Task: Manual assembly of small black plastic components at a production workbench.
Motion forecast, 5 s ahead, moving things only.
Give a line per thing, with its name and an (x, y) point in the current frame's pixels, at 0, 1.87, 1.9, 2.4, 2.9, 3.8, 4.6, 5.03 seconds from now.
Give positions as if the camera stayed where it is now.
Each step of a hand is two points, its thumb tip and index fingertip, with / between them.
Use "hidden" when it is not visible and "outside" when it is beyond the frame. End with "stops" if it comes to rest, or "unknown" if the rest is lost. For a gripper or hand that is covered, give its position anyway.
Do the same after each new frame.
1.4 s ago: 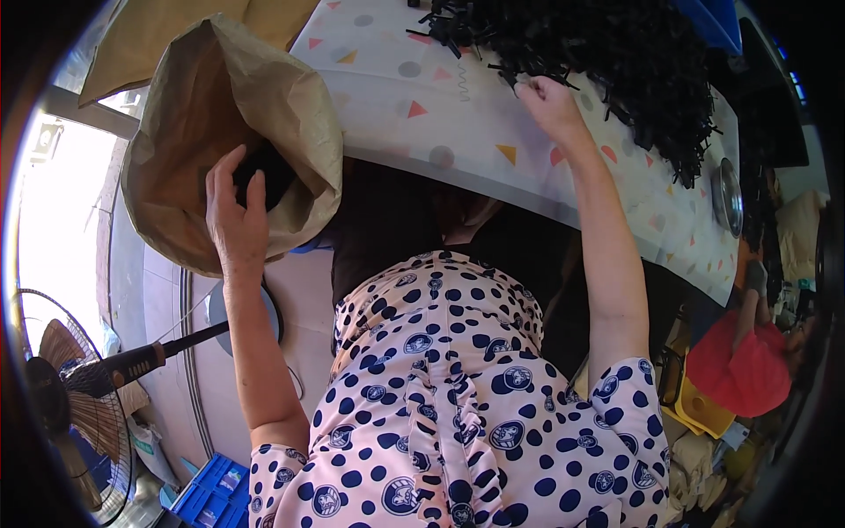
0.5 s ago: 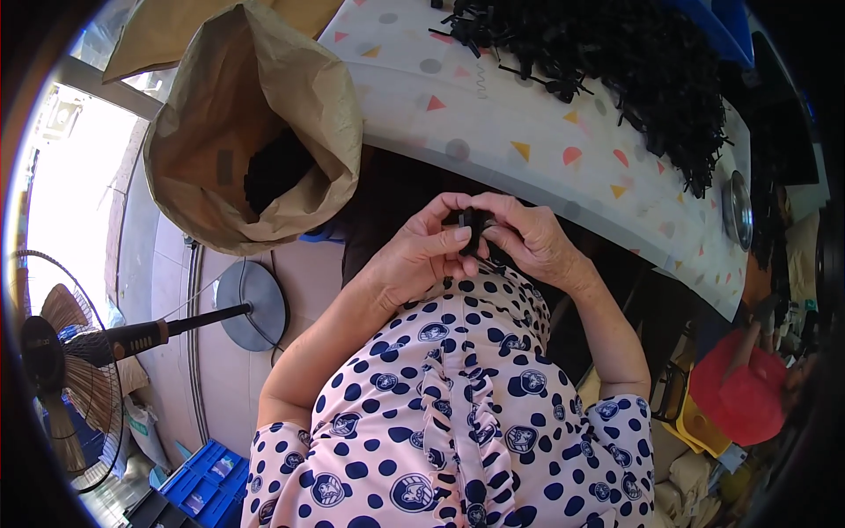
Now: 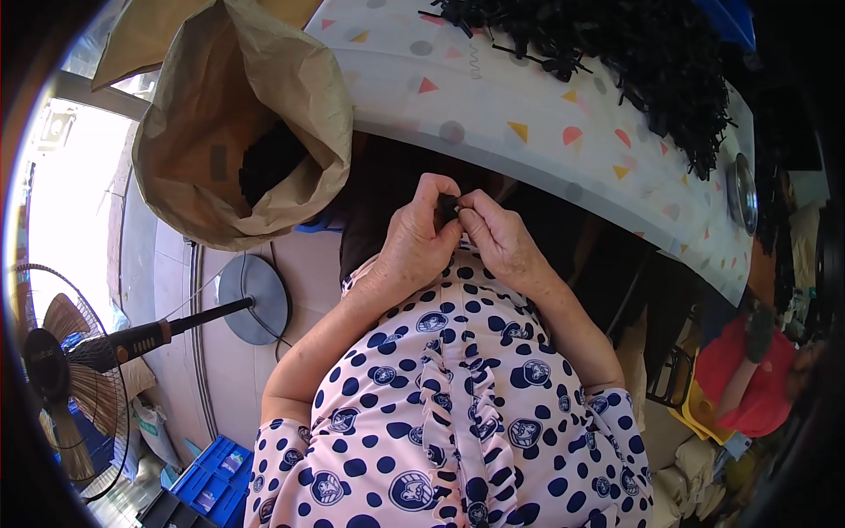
small black plastic part: (446, 209) (453, 193) (453, 193) (452, 195) (264, 121) hidden hidden hidden
small black plastic part: hidden hidden hidden hidden hidden (518, 67) (462, 166) (460, 177)
thin metal hand tool: (458, 209) (460, 197) (459, 197) hidden hidden (547, 59) (477, 164) (468, 179)
left hand: (457, 223)/(452, 194) (452, 211)/(462, 174) (453, 210)/(462, 174) (451, 209)/(464, 173) (279, 133)/(271, 101) (479, 141)/(457, 63) (473, 184)/(472, 151) (458, 190)/(463, 164)
right hand: (463, 213)/(459, 213) (470, 195)/(447, 188) (468, 194)/(446, 187) (464, 190)/(446, 181) (536, 97)/(539, 80) (526, 67)/(531, 75) (484, 165)/(471, 173) (472, 182)/(463, 185)

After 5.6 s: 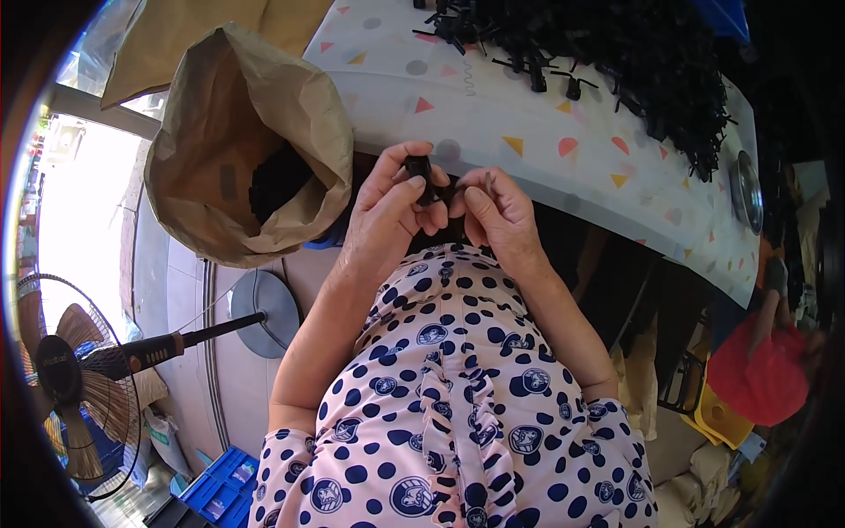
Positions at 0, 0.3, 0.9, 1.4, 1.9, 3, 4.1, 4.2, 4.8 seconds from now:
small black plastic part: (420, 178) (443, 198) (459, 209) (451, 196) (437, 191) hidden hidden hidden hidden
small black plastic part: (573, 87) (573, 87) (573, 87) (573, 87) (573, 87) (458, 211) (435, 237) (436, 234) (423, 207)
thin metal hand tool: (490, 185) (484, 184) (485, 192) (459, 196) hidden hidden (447, 240) (446, 237) hidden
left hand: (417, 181)/(424, 149) (437, 195)/(454, 167) (465, 222)/(476, 183) (450, 211)/(455, 173) (432, 207)/(443, 172) (419, 187)/(453, 175) (445, 251)/(442, 227) (442, 251)/(440, 225) (425, 213)/(429, 187)
right hand: (470, 187)/(458, 181) (469, 190)/(455, 178) (469, 198)/(456, 190) (464, 196)/(445, 183) (444, 189)/(432, 174) (482, 208)/(469, 185) (454, 243)/(448, 243) (452, 240)/(447, 240) (470, 213)/(460, 211)

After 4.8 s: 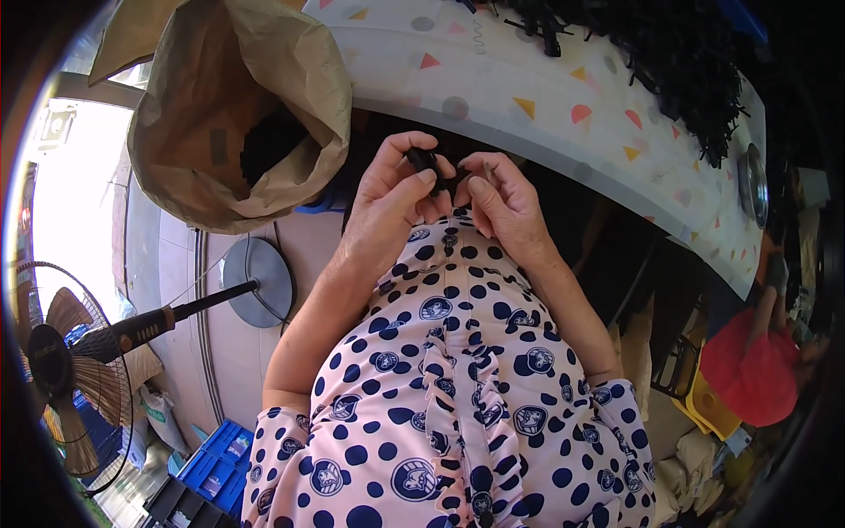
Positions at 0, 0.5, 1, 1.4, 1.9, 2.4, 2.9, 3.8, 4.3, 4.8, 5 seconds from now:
small black plastic part: (425, 168) (452, 182) (461, 201) (452, 172) (452, 176) (312, 106) hidden hidden hidden hidden hidden
small black plastic part: (551, 44) (551, 44) (551, 44) (551, 44) (551, 44) (551, 44) (546, 49) (443, 177) (440, 191) (426, 165) (434, 172)
thin metal hand tool: hidden hidden (491, 181) (478, 178) (461, 173) (522, 107) (566, 61) (459, 187) (451, 192) (489, 181) (505, 177)
left hand: (428, 173)/(433, 145) (443, 181)/(457, 159) (470, 215)/(483, 182) (451, 191)/(458, 154) (450, 190)/(461, 154) (310, 131)/(313, 95) (301, 117)/(297, 92) (458, 198)/(450, 162) (442, 203)/(440, 174) (434, 174)/(430, 144) (431, 172)/(441, 144)
right hand: (477, 175)/(465, 173) (489, 191)/(472, 165) (471, 197)/(462, 186) (481, 171)/(455, 167) (466, 174)/(445, 166) (516, 84)/(530, 73) (551, 73)/(559, 58) (472, 189)/(463, 184) (455, 193)/(450, 194) (471, 179)/(462, 176) (476, 183)/(473, 178)

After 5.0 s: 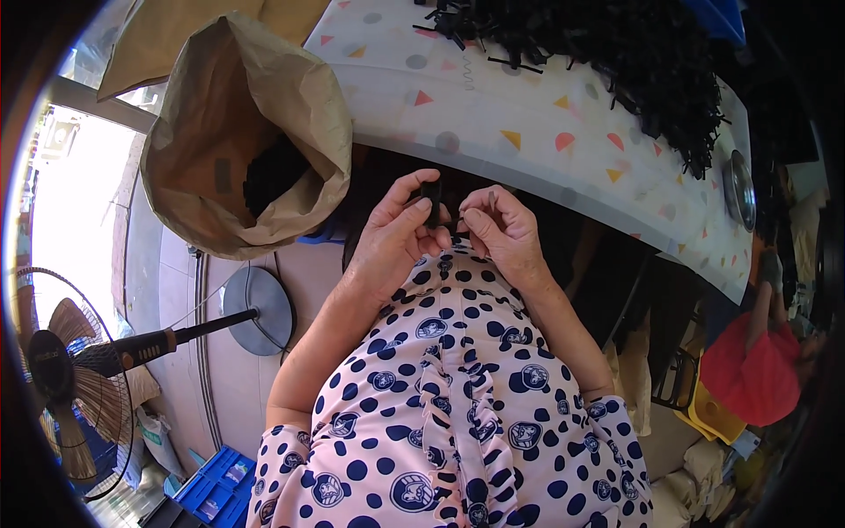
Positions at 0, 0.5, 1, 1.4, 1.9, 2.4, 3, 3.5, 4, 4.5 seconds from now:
small black plastic part: (429, 202) (455, 219) (452, 198) (448, 203) hidden hidden hidden hidden hidden hidden
small black plastic part: hidden hidden hidden hidden hidden (453, 166) (454, 204) (450, 205) (436, 187) (469, 213)
thin metal hand tool: (494, 205) (483, 198) (459, 203) hidden hidden hidden (466, 206) (484, 200) (502, 195) (492, 195)
left hand: (426, 202)/(435, 176) (462, 229)/(473, 196) (446, 214)/(455, 183) (444, 213)/(455, 182) (269, 151)/(253, 119) (459, 182)/(452, 141) (464, 219)/(462, 194) (446, 221)/(451, 193) (431, 187)/(439, 163) (471, 224)/(484, 194)
right hand: (467, 211)/(465, 207) (466, 208)/(455, 198) (467, 201)/(445, 193) (456, 199)/(438, 190) (531, 79)/(536, 66) (476, 192)/(474, 187) (473, 209)/(464, 209) (457, 210)/(452, 208) (479, 199)/(470, 199) (476, 207)/(461, 200)

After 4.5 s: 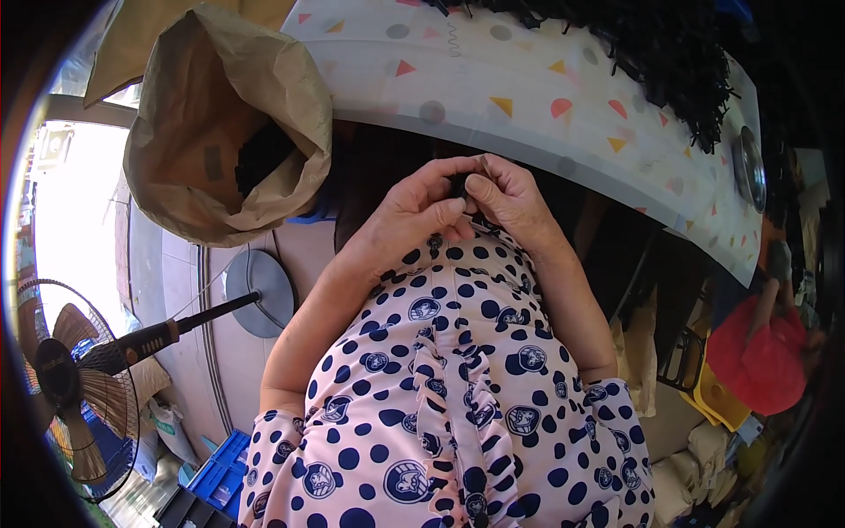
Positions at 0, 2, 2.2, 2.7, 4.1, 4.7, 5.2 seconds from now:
small black plastic part: hidden (587, 78) (473, 111) (450, 152) (440, 160) (432, 160) (448, 176)
thin metal hand tool: (485, 166) (604, 100) hidden hidden (452, 163) (466, 166) (475, 156)
left hand: (462, 198)/(475, 165) (374, 126)/(378, 103) (447, 121)/(469, 114) (433, 154)/(447, 138) (444, 178)/(441, 144) (430, 168)/(431, 137) (438, 179)/(448, 151)
right hand: (466, 180)/(451, 173) (598, 98)/(602, 106) (501, 142)/(507, 152) (460, 192)/(461, 186) (454, 168)/(439, 151) (466, 174)/(453, 178) (468, 164)/(459, 167)

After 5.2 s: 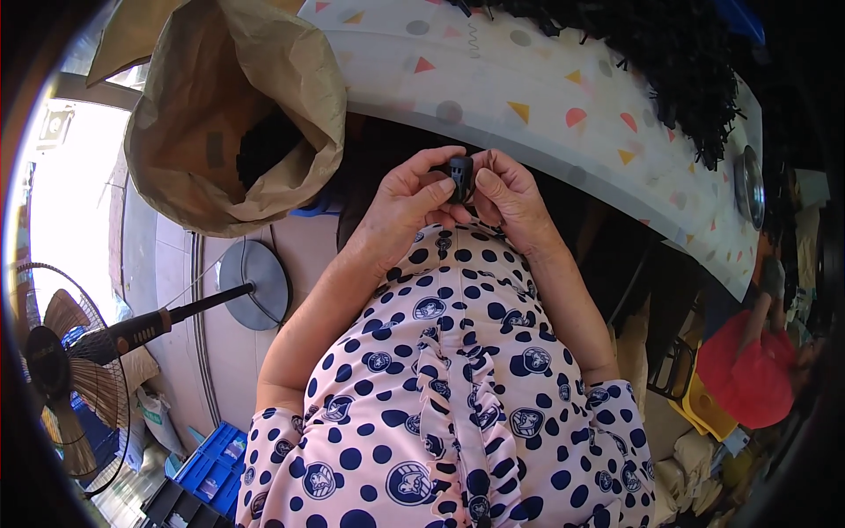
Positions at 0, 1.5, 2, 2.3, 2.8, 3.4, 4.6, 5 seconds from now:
small black plastic part: (461, 178) (271, 108) hidden hidden hidden hidden hidden hidden
small black plastic part: hidden hidden hidden hidden (474, 31) (468, 52) (478, 53) (478, 67)
small black plastic part: hidden hidden hidden (475, 31) (481, 15) stops
thin metal hand tool: (488, 160) hidden (486, 19) (484, 25) (482, 36) (477, 54) (510, 38) (502, 52)
left hand: (451, 181)/(461, 153) (284, 119)/(273, 89) (294, 116)/(290, 87) (437, 81)/(432, 52) (461, 28)/(466, 19) (469, 65)/(472, 38) (468, 51)/(470, 32) (482, 86)/(483, 51)
right hand: (482, 167)/(471, 169) (496, 67)/(501, 66) (475, 24)/(487, 25) (499, 31)/(500, 30) (481, 72)/(487, 61) (487, 51)/(474, 41) (497, 45)/(489, 44) (486, 61)/(483, 67)

